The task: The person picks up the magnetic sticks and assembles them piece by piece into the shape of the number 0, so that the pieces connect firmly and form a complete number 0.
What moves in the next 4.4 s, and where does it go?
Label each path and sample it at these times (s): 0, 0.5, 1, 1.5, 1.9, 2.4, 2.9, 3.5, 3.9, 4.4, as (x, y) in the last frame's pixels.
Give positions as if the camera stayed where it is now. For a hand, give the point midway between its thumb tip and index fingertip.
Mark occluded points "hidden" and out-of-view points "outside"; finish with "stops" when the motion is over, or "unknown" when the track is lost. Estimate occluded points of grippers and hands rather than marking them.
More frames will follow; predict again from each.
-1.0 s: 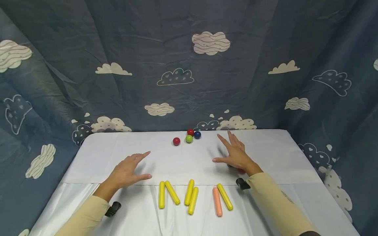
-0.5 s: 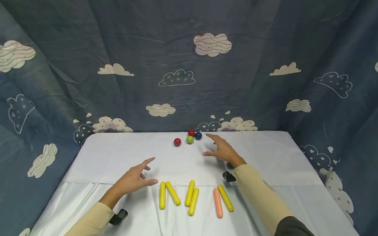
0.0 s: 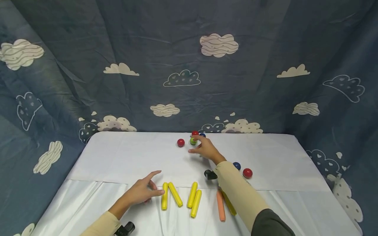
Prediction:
yellow magnetic stick: (165, 196) (165, 196) (165, 195) (164, 195) (163, 195) (158, 185) (162, 158) (167, 147) (171, 146) (172, 146)
left hand: (169, 180) (173, 185) (175, 190) (172, 190) (171, 189) (168, 177) (168, 158) (173, 147) (176, 146) (177, 146)
right hand: (195, 143) (185, 143) (182, 144) (183, 145) stops

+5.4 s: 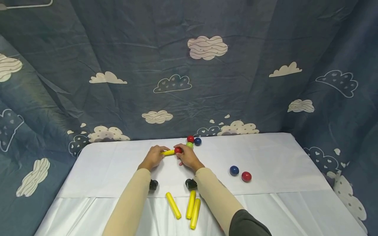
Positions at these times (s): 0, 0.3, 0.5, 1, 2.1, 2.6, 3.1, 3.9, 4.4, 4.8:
red magnetic ball: (178, 151) (178, 151) (178, 151) (179, 153) (192, 157) (196, 156) (200, 154) stops
red magnetic ball: (190, 139) (190, 139) (190, 139) (190, 139) (188, 140) (183, 140) (174, 145) (171, 154) stops
yellow magnetic stick: (167, 153) (167, 153) (168, 153) (166, 155) (181, 159) (181, 158) (186, 157) (187, 155) stops
left hand: (172, 153) (172, 153) (173, 151) (181, 139) (195, 142) (191, 142) (182, 145) (176, 152) stops
right hand: (181, 150) (181, 151) (181, 151) (182, 153) (195, 157) (198, 156) (202, 155) (204, 152) stops

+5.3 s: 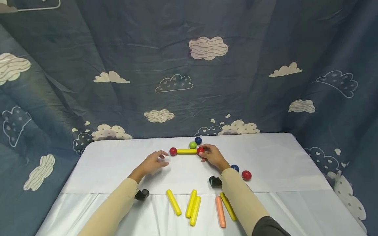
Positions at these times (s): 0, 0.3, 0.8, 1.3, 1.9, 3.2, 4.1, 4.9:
yellow magnetic stick: (174, 203) (174, 203) (174, 203) (169, 200) (170, 174) (171, 164) stops
left hand: (174, 159) (178, 186) (182, 198) (180, 193) (177, 169) (177, 160) (190, 143) (198, 145)

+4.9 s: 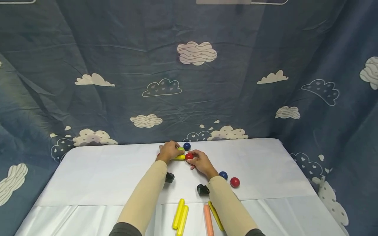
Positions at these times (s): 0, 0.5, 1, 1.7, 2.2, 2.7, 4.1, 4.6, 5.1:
green magnetic ball: (181, 150) (172, 153) (156, 184) stops
left hand: (187, 150) (179, 153) (164, 184) (164, 185) (166, 184) (167, 184) (184, 200) (187, 204) (183, 207)

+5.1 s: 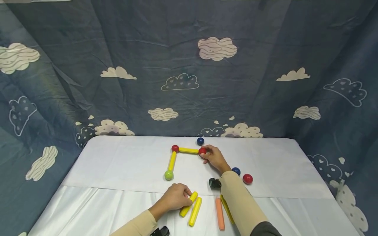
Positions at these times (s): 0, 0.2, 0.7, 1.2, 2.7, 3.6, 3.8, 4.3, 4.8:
yellow magnetic stick: (188, 204) (187, 204) (172, 196) (164, 192) (168, 192) stops
left hand: (196, 199) (195, 199) (181, 191) (171, 187) (176, 186) (191, 144) (200, 139) (206, 143) (201, 142)

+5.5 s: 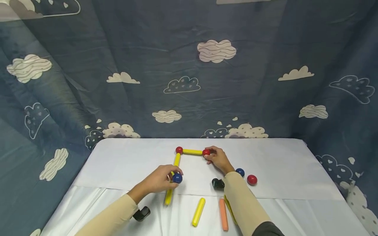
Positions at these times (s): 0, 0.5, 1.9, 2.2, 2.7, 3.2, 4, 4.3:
blue magnetic ball: (177, 178) (166, 215) (167, 209) stops
left hand: (186, 179) (175, 215) (177, 208) stops
right hand: (210, 152) (210, 152) (210, 151) (210, 151) (210, 149) (210, 147) (215, 160) (221, 177)

